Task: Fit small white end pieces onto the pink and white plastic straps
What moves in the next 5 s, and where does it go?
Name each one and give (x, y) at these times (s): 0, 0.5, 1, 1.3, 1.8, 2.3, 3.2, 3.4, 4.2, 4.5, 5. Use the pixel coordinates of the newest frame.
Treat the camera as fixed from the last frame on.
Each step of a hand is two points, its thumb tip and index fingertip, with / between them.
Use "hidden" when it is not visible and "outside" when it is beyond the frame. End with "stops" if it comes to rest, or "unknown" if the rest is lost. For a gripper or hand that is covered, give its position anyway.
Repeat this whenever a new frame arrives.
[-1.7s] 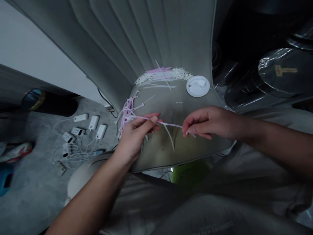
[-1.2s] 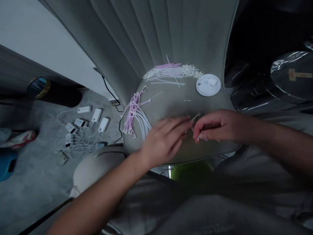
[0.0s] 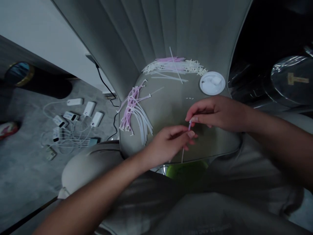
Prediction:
pink and white plastic strap: (187, 136) (176, 126) (174, 127) (172, 126) (172, 126) (171, 125) (172, 128) (176, 135) (180, 140) stops
small white end piece: (190, 121) (189, 104) (185, 110) (183, 114) (181, 115) (181, 115) (184, 114) (185, 113) (184, 114) (184, 114) (185, 111)
left hand: (195, 133)/(195, 140) (183, 121)/(186, 118) (182, 118)/(184, 124) (182, 117)/(182, 116) (184, 119)/(182, 120) (181, 118)/(180, 118) (183, 123)/(179, 130) (187, 131)/(177, 141) (190, 136)/(178, 147) stops
right hand: (191, 120)/(187, 122) (190, 103)/(186, 104) (186, 111)/(182, 110) (184, 114)/(181, 114) (182, 116)/(181, 119) (183, 115)/(181, 118) (186, 113)/(185, 114) (186, 111)/(186, 113) (187, 111)/(187, 113) (187, 113)/(185, 113) (188, 112)/(188, 112)

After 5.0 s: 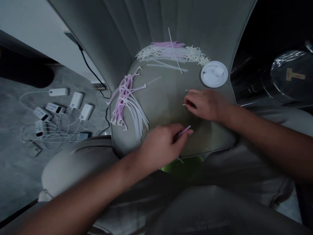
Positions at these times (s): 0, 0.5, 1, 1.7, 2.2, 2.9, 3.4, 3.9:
pink and white plastic strap: (179, 135) (180, 136) (174, 128) (170, 119) (167, 119) (173, 117) (171, 122) (170, 118)
small white end piece: (184, 104) (184, 103) (184, 102) (183, 109) (181, 109) (184, 105) (185, 104) (181, 111)
left hand: (190, 132)/(177, 144) (190, 133)/(178, 143) (186, 121)/(183, 121) (182, 115)/(181, 115) (181, 114)/(180, 115) (179, 112)/(180, 117) (183, 117)/(185, 113) (180, 114)/(178, 113)
right hand: (188, 105)/(187, 105) (187, 107)/(189, 109) (187, 101)/(186, 102) (185, 109)/(184, 110) (183, 111)/(180, 113) (187, 103)/(184, 106) (187, 100)/(184, 105) (182, 109)/(182, 113)

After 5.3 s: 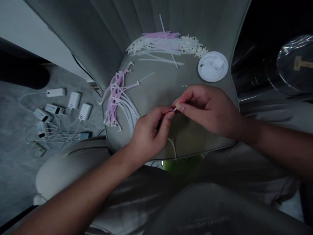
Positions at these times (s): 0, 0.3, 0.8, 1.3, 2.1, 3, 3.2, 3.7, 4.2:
left hand: (173, 116)/(174, 113) (172, 116)/(174, 114) (173, 116)/(175, 113) (173, 116)/(175, 113) (174, 116)/(176, 116) (177, 119)/(177, 122) (177, 119)/(180, 122) stops
right hand: (176, 107)/(177, 109) (176, 107)/(177, 108) (175, 108)/(177, 109) (174, 108)/(176, 109) (174, 107)/(174, 109) (175, 114)/(183, 122) (176, 108)/(184, 122) (177, 104)/(185, 121) (177, 107)/(184, 124)

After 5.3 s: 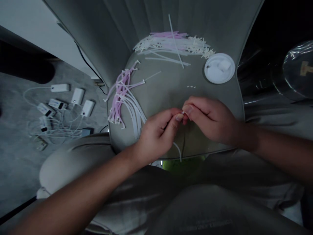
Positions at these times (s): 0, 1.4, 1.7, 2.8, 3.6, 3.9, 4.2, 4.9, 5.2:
pink and white plastic strap: (174, 121) (170, 118) (170, 117) (164, 119) (162, 115) (162, 115) (164, 114) stops
small white end piece: (183, 112) (181, 109) (181, 108) (180, 110) (181, 101) (181, 102) (182, 105) (181, 106) (178, 109)
left hand: (183, 117)/(185, 124) (177, 116)/(179, 109) (179, 115)/(180, 111) (176, 115)/(177, 115) (175, 107)/(177, 104) (177, 106)/(178, 105) (179, 109)/(179, 108) (180, 111)/(181, 110) (182, 112)/(182, 110)
right hand: (183, 107)/(187, 122) (182, 107)/(189, 122) (182, 107)/(188, 121) (180, 108)/(185, 121) (180, 95)/(186, 115) (180, 98)/(186, 116) (181, 100)/(185, 117) (180, 103)/(185, 118) (177, 103)/(185, 121)

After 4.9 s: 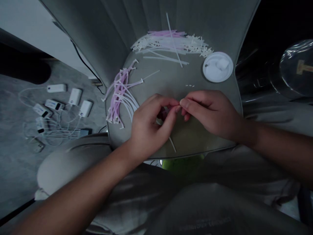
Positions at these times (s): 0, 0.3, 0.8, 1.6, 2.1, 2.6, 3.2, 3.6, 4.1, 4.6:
pink and white plastic strap: (164, 114) (165, 114) (162, 119) (183, 121) (192, 122) (193, 124) (190, 133) (186, 132) (179, 130) (175, 124)
small white end piece: (180, 105) (177, 108) (172, 112) (191, 113) (204, 110) (200, 110) (192, 115) (191, 111) (193, 104) (192, 101)
left hand: (179, 109)/(180, 108) (181, 111)/(180, 109) (168, 97)/(173, 95) (184, 111)/(181, 126) (186, 122)/(186, 128) (184, 124)/(185, 127) (189, 129)/(194, 125) (194, 126)/(195, 125) (191, 117)/(191, 120) (186, 112)/(188, 116)
right hand: (179, 101)/(184, 117) (176, 102)/(183, 120) (174, 112)/(171, 123) (193, 112)/(188, 125) (204, 107)/(198, 118) (200, 108)/(196, 121) (191, 113)/(187, 125) (191, 110)/(188, 123) (194, 101)/(185, 113) (193, 98)/(188, 112)

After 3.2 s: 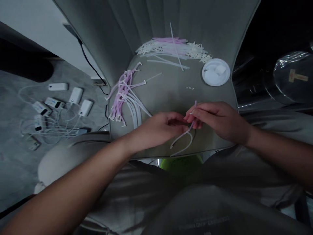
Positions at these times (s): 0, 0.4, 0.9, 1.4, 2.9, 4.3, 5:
pink and white plastic strap: (189, 131) (185, 130) (179, 128) (175, 123) stops
small white end piece: (191, 114) (191, 110) (192, 103) (191, 101) (186, 111) (184, 112) (182, 115)
left hand: (188, 127)/(193, 124) (193, 124)/(194, 125) (190, 116)/(190, 119) (186, 112)/(188, 115) (182, 118)/(185, 112) (182, 119)/(182, 127) (181, 119)/(188, 126)
right hand: (190, 112)/(187, 123) (190, 109)/(187, 122) (193, 101)/(185, 113) (192, 99)/(188, 111) (186, 108)/(191, 123) (182, 106)/(195, 126) (178, 111)/(196, 127)

